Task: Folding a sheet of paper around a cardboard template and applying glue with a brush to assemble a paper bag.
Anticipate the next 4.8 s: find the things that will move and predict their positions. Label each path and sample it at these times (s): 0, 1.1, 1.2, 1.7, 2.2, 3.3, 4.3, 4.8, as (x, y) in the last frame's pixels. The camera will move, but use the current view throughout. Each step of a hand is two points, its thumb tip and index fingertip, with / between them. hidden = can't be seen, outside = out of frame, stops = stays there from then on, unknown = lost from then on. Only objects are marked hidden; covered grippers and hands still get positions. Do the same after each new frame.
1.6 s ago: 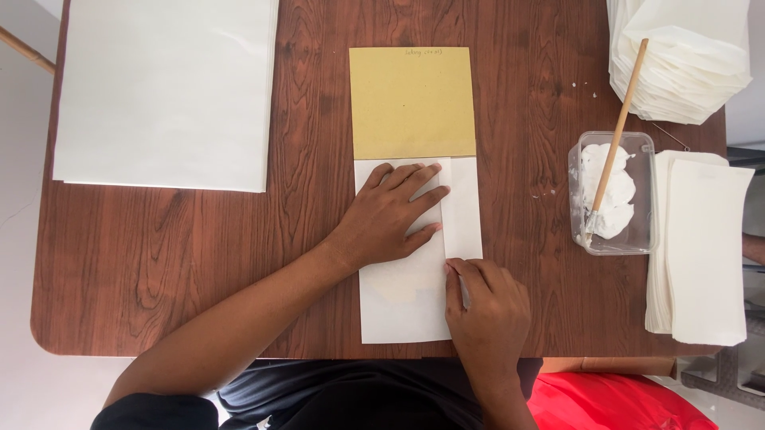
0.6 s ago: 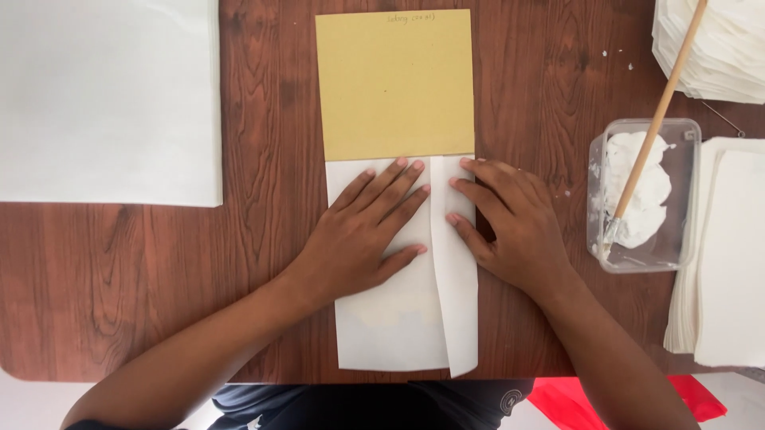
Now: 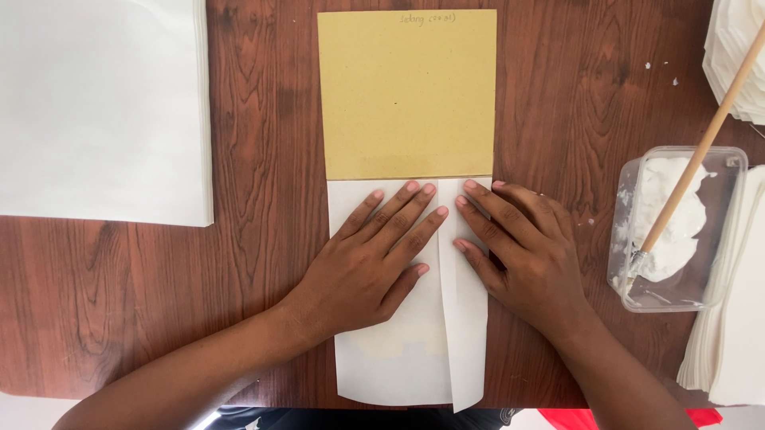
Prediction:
left hand: (426, 262)/(444, 209) (458, 303)/(443, 215) (455, 303)/(443, 216) (453, 301)/(454, 224) (460, 322)/(458, 229) (455, 328)/(458, 234) (451, 324)/(453, 236) (451, 327)/(454, 240)
right hand: (458, 233)/(458, 201) (454, 232)/(452, 203) (454, 233)/(453, 204) (452, 234)/(456, 205) (476, 338)/(466, 283) (448, 393)/(488, 295) outside/(464, 360) (416, 395)/(466, 292)

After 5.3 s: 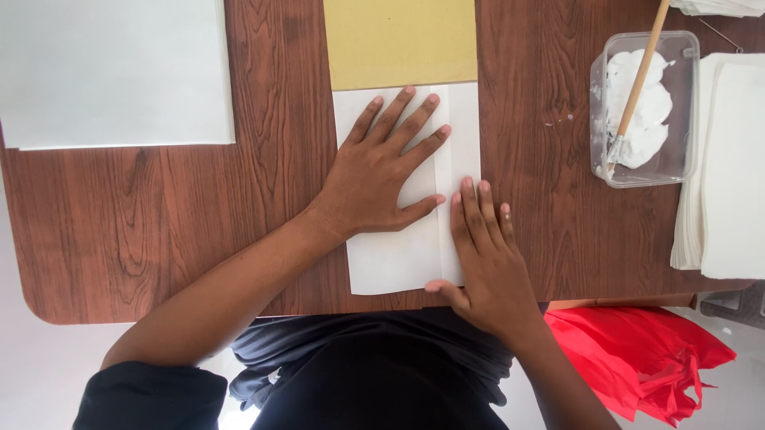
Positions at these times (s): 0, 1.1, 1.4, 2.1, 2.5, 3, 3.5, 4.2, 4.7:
white paper sheet being folded into a bag: (412, 189) (412, 190) (411, 189) (413, 187) (413, 188) (408, 191) (394, 193) (401, 196) (402, 196)
wooden-handled glue brush: (643, 69) (643, 69) (643, 69) (643, 69) (643, 69) (643, 69) (659, 17) (709, 49) outside
left hand: (447, 195)/(448, 130) (449, 195)/(444, 132) (450, 201)/(444, 129) (452, 200)/(446, 128) (451, 200)/(445, 129) (441, 205)/(440, 135) (424, 203)/(428, 136) (411, 171)/(404, 100) (402, 166)/(412, 130)
right hand: (423, 289)/(454, 195) (427, 189)/(465, 107) (420, 297)/(466, 194) (414, 260)/(459, 175) (391, 358)/(430, 257) (535, 270)/(530, 255) (648, 15)/(664, 49) (734, 12)/(738, 23) outside/(759, 72)

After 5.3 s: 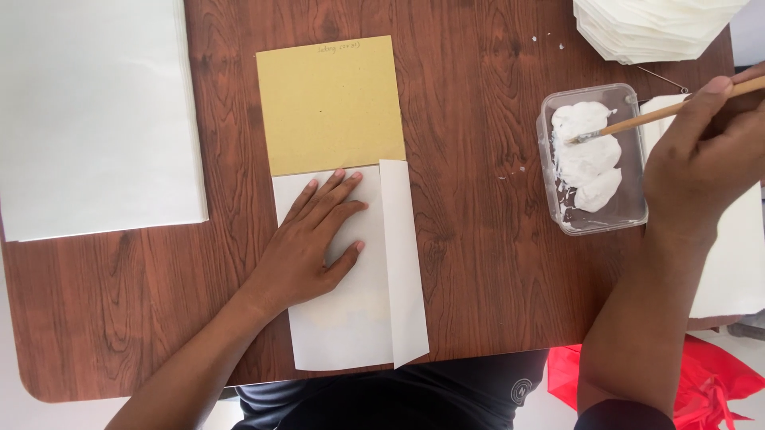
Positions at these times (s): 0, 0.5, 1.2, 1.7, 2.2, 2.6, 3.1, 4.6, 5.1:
wooden-handled glue brush: (693, 104) (732, 138) (445, 147) (446, 160) (514, 183) (511, 188) (499, 191) (499, 196) (503, 201)
left hand: (360, 240)/(364, 210) (357, 244)/(359, 207) (357, 259)/(361, 203) (358, 258)/(368, 205) (358, 254)/(360, 205) (358, 250)/(362, 200) (357, 249)/(361, 200) (357, 248)/(361, 199) (359, 250)/(368, 194)
right hand: (732, 83)/(700, 112) outside/(741, 154) (463, 158)/(454, 139) (473, 155)/(465, 148) (507, 177)/(510, 174) (508, 185)/(516, 177) (499, 189)/(512, 186) (497, 193)/(511, 189) (504, 198)/(521, 193)

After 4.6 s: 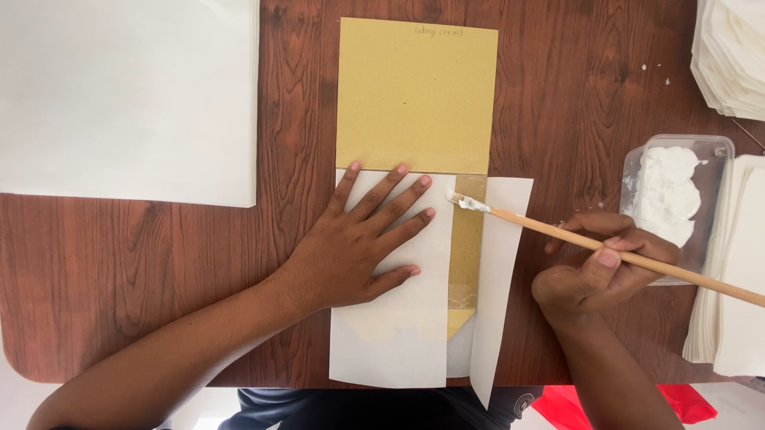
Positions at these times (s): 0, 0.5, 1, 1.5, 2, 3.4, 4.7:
white paper sheet being folded into a bag: (421, 282) (421, 283) (419, 281) (408, 278) stops
wooden-handled glue brush: (612, 251) (621, 260) (613, 254) (627, 320) (514, 389) (568, 411) (542, 403)
left hand: (422, 268)/(433, 214) (420, 268)/(445, 212) (420, 268)/(442, 207) (425, 295)/(435, 206) (421, 303)/(433, 206) stops
right hand: (613, 248)/(617, 242) (624, 257)/(632, 250) (613, 251)/(608, 240) (633, 328)/(618, 305) (514, 394)/(522, 390) (557, 395)/(535, 386) (535, 395)/(538, 372)

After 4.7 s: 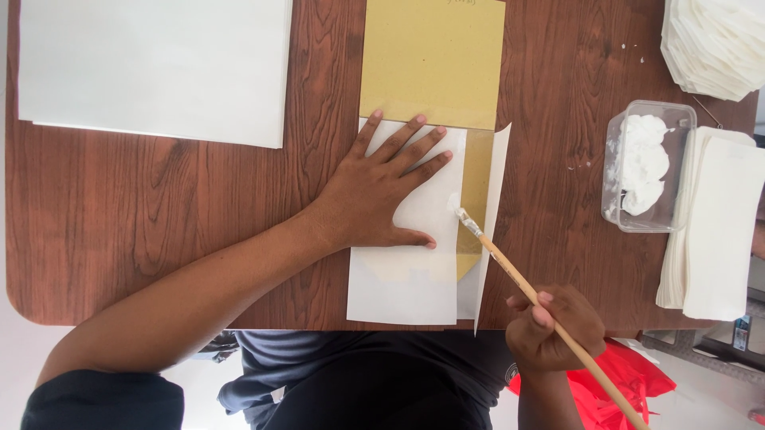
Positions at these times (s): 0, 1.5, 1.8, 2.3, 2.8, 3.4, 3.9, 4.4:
wooden-handled glue brush: (550, 320) (573, 346) (535, 410) (526, 419) (526, 413) (527, 415) (532, 417) (528, 403)
left hand: (436, 247)/(450, 153) (431, 265)/(447, 153) (433, 276)/(452, 153) (441, 278)/(457, 152) stops
right hand: (545, 310)/(545, 297) (583, 347)/(595, 365) outside/(553, 415) outside/(530, 417) outside/(529, 412) (531, 419)/(524, 403) (545, 428)/(535, 408) (539, 419)/(528, 399)

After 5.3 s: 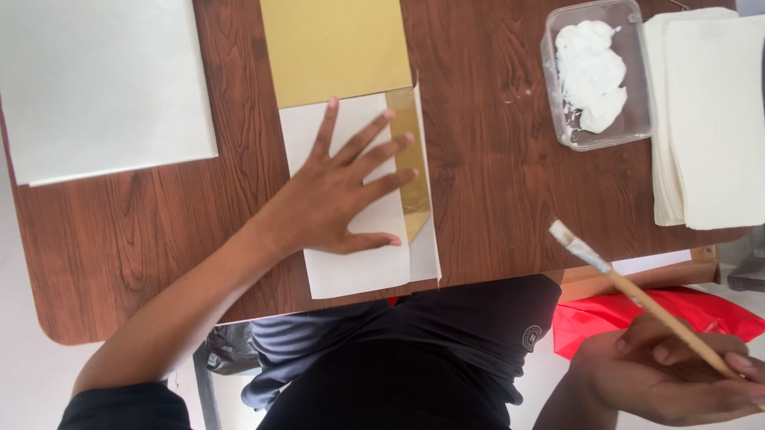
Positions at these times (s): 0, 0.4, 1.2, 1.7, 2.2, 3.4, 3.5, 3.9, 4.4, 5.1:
white paper sheet being folded into a bag: (366, 205) (385, 191) (382, 186) (374, 186) (374, 183) (375, 183) (375, 187) stops
wooden-handled glue brush: (681, 332) (745, 263) (758, 140) (681, 309) (575, 347) (600, 327) (594, 309) (586, 299) (593, 298) (604, 300)
left hand: (405, 248)/(425, 169) (451, 242)/(451, 186) (469, 236)/(443, 193) (454, 243)/(442, 194) (455, 243)/(441, 196) (458, 245)/(437, 191) stops
right hand: (755, 402)/(728, 339) outside (741, 112)/(726, 133) (719, 306)/(706, 316) (580, 344)/(575, 339) (591, 330)/(596, 337) (591, 303)/(585, 287) (552, 265)/(551, 257) (555, 253)/(538, 260) (569, 254)/(546, 269)

